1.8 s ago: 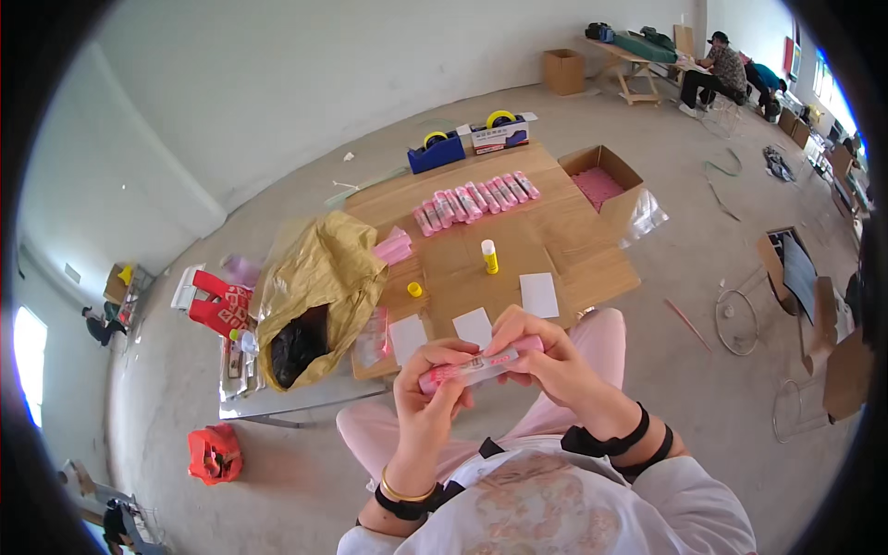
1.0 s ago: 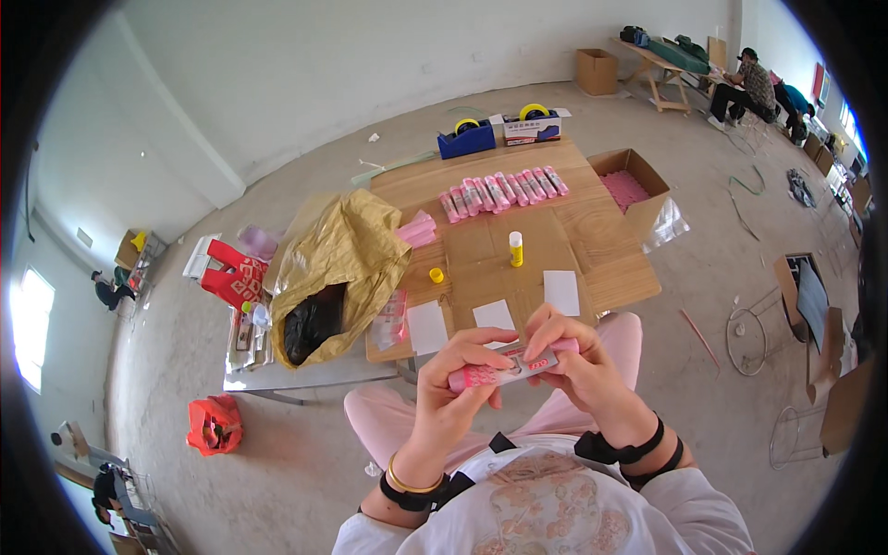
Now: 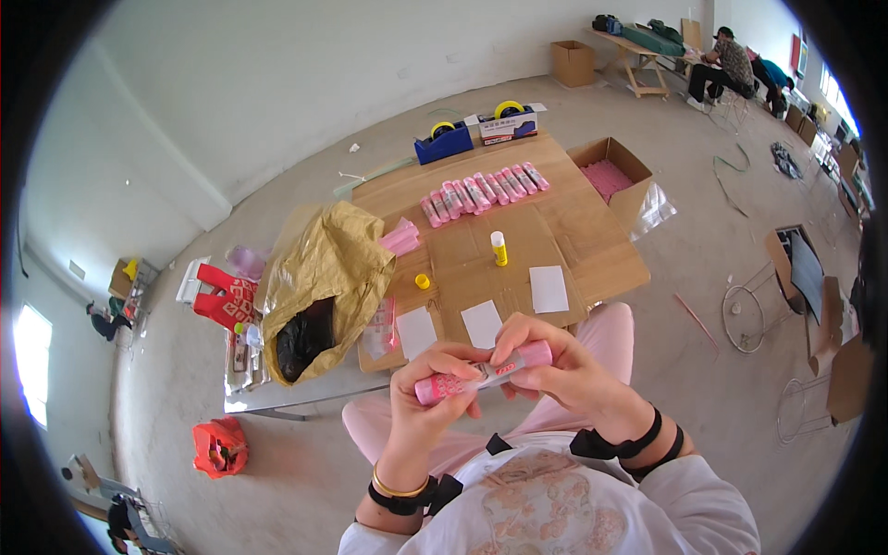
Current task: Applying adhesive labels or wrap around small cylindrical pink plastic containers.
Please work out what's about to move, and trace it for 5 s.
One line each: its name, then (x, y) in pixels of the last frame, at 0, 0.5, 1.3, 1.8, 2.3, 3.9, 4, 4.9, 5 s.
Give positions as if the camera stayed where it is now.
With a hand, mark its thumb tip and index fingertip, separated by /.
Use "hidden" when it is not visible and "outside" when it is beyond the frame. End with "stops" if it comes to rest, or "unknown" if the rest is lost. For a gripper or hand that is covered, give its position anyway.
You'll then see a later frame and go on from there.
pink roll with printed label: (484, 372) (482, 353) (495, 339) (502, 331) (452, 324) (469, 348) (469, 350) (440, 331) (442, 332)
yellow glue stick: (499, 248) (499, 248) (499, 248) (499, 248) (499, 248) (519, 316) (518, 297) (517, 337) (510, 342)
left hand: (476, 387)/(471, 378) (509, 364)/(516, 330) (489, 353)/(484, 328) (474, 324)/(442, 280) (431, 306)/(457, 303) (447, 320)/(469, 317) (447, 320)/(469, 321) (407, 310)/(438, 302) (403, 310)/(434, 302)
right hand: (518, 375)/(504, 359) (483, 363)/(469, 349) (508, 379)/(516, 355) (515, 360)/(520, 328) (507, 337)/(508, 308) (491, 334)/(492, 297) (488, 317)/(491, 279) (484, 380)/(482, 348) (483, 376)/(481, 347)

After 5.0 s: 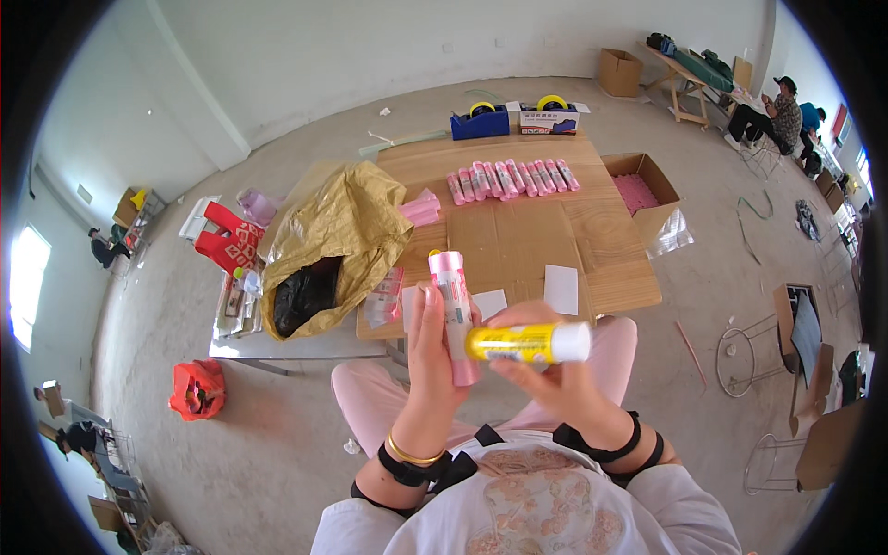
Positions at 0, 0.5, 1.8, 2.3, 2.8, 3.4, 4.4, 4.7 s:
pink roll with printed label: (455, 318) (458, 324) (455, 354) (473, 335) (726, 301) (552, 304) (536, 190) (528, 185)
yellow glue stick: (527, 343) (537, 344) (513, 253) (509, 246) stops
left hand: (419, 288)/(452, 284) (430, 294)/(464, 283) (434, 295)/(466, 298) (463, 299)/(464, 282) (452, 298)/(461, 285) (447, 285)/(454, 276) (454, 323)/(453, 322) (470, 349)/(465, 350)
right hand: (493, 372)/(497, 342) (501, 362)/(511, 321) (509, 269)/(517, 255) (510, 294)/(506, 284) (658, 273)/(643, 254) (607, 266)/(615, 252) (527, 182)/(538, 170) (523, 186)/(533, 169)

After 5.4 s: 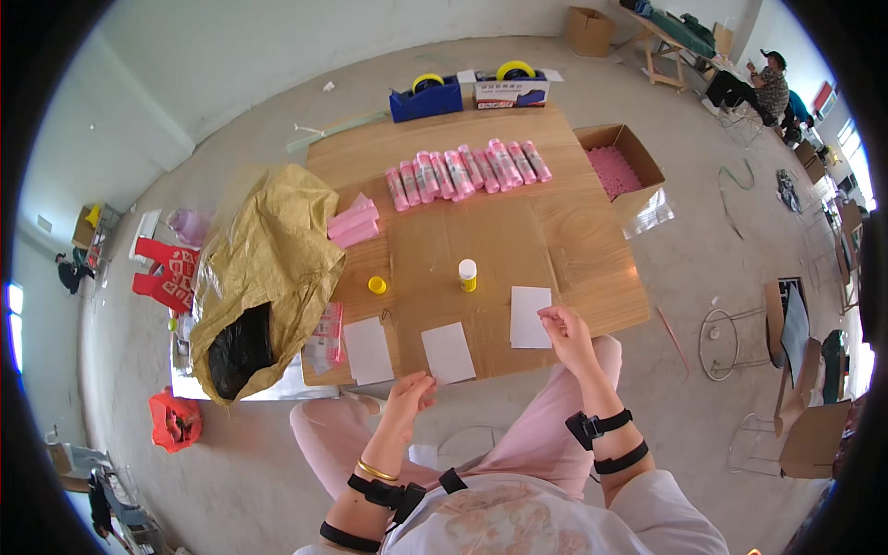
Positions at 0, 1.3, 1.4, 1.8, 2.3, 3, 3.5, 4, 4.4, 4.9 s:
white-backed paper label: (448, 352) (426, 335) (433, 345) (408, 367) (380, 357) (417, 367) (434, 404) (434, 425) (433, 419) (421, 405)
pink plastic roll: (357, 234) (357, 234) (357, 234) (355, 236) (374, 250) (437, 425) (464, 465) (459, 480) (454, 475) (437, 442)
left hand: (425, 378)/(426, 374) (427, 365)/(432, 356) (434, 372)/(438, 361) (411, 389)/(406, 376) (385, 380)/(370, 355) (414, 418)/(411, 384) (421, 467)/(410, 410) (441, 475)/(433, 442) (446, 468)/(434, 433) (436, 441)/(422, 412)
right hand: (546, 318)/(542, 314) (477, 288)/(491, 288) (462, 272)/(474, 269) (374, 238)/(372, 228) (394, 268)/(401, 253) (474, 425)/(459, 398) (498, 457)/(502, 431) (492, 469)/(496, 445) (511, 435)/(496, 440) (481, 410)/(468, 392)

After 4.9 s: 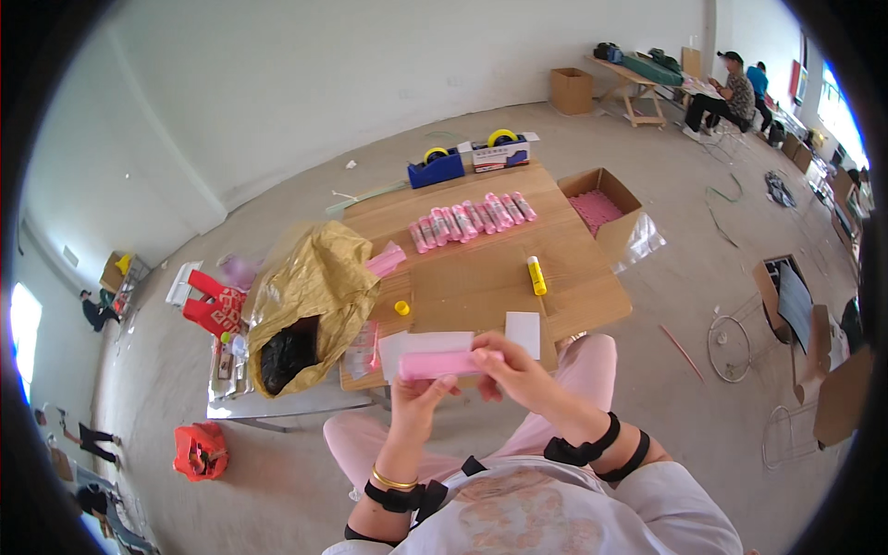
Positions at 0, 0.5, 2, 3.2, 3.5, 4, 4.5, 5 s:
yellow glue stick: (536, 276) (559, 275) (561, 253) (458, 292) stops
white-backed paper label: (438, 345) (400, 357) (473, 346) (416, 378) (407, 372) (415, 335) (399, 356) (400, 363)
pink plastic roll: (450, 364) (414, 369) (481, 356) (425, 386) (414, 380) (415, 345) (400, 379) (406, 386)
left hand: (450, 376)/(440, 354) (408, 376)/(401, 368) (472, 361)/(472, 356) (418, 396)/(419, 388) (411, 391)/(411, 383) (427, 360)/(421, 343) (430, 382)/(423, 358) (417, 379)/(415, 367)
right hand: (482, 347)/(473, 344) (551, 277)/(573, 270) (557, 302)/(568, 288) (461, 305)/(462, 288) (469, 303)/(472, 280) (454, 331)/(444, 327) (451, 342)/(435, 344) (440, 385)/(433, 355)

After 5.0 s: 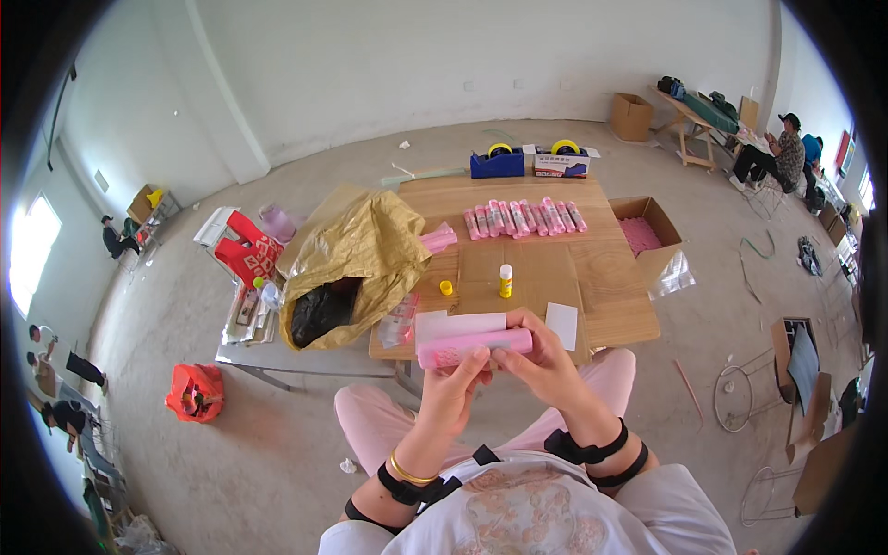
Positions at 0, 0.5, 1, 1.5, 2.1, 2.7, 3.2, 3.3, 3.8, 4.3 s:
white-backed paper label: (462, 330) (485, 355) (490, 361) (488, 367) (492, 366) (496, 375) (486, 376) (488, 376) (478, 382) (472, 376)
pink plastic roll: (475, 348) (489, 355) (490, 358) (488, 366) (491, 365) (492, 376) (486, 376) (488, 376) (478, 382) (472, 376)
left hand: (474, 349)/(472, 337) (474, 362)/(468, 348) (466, 363)/(469, 353) (463, 366)/(462, 359) (464, 371)/(474, 364) (489, 391)/(490, 376) (478, 379)/(478, 370) (479, 378)/(476, 368) (465, 379)/(415, 303) (467, 380)/(382, 302)
right hand: (500, 357)/(496, 327) (515, 355)/(510, 333) (514, 356)/(506, 341) (513, 362)/(503, 353) (521, 362)/(508, 350) (526, 359)/(514, 355) (510, 384)/(505, 364) (512, 380)/(505, 364) (506, 394)/(497, 375) (506, 383)/(506, 367)

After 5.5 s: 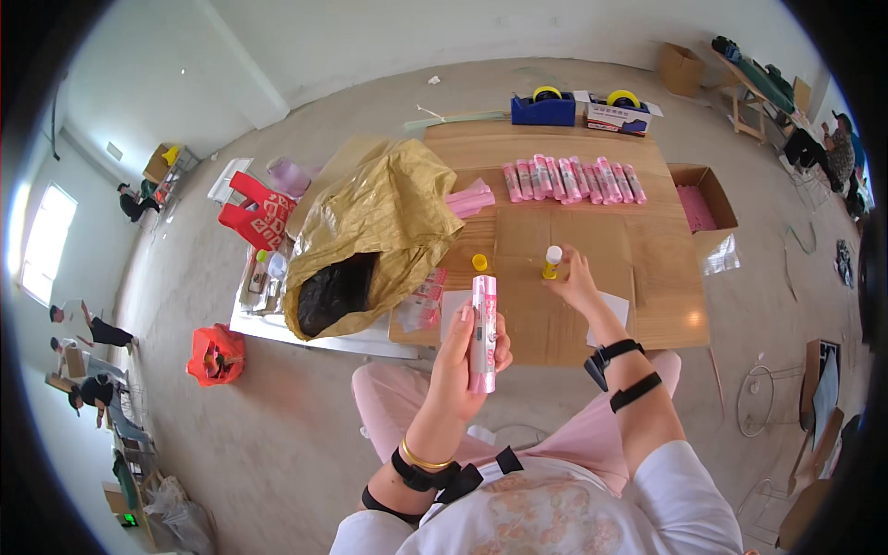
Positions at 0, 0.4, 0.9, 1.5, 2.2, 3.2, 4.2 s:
yellow glue stick: (552, 262) (554, 304) (599, 306) (635, 335) (559, 405) (567, 267) (567, 251)
white-backed paper label: (483, 334) (474, 329) (507, 385) (491, 399) (469, 359) (452, 349) (449, 350)
pink plastic roll: (483, 334) (474, 329) (505, 386) (491, 400) (469, 359) (452, 349) (449, 350)
left hand: (459, 309)/(487, 310) (459, 306)/(477, 294) (498, 361)/(500, 324) (479, 377)/(487, 331) (454, 338)/(458, 312) (434, 328)/(461, 322) (427, 335)/(443, 320)
right hand: (551, 277)/(564, 259) (533, 314)/(532, 296) (566, 327)/(584, 295) (578, 372)/(597, 338) (516, 425)/(527, 396) (560, 277)/(569, 262) (570, 277)/(585, 252)

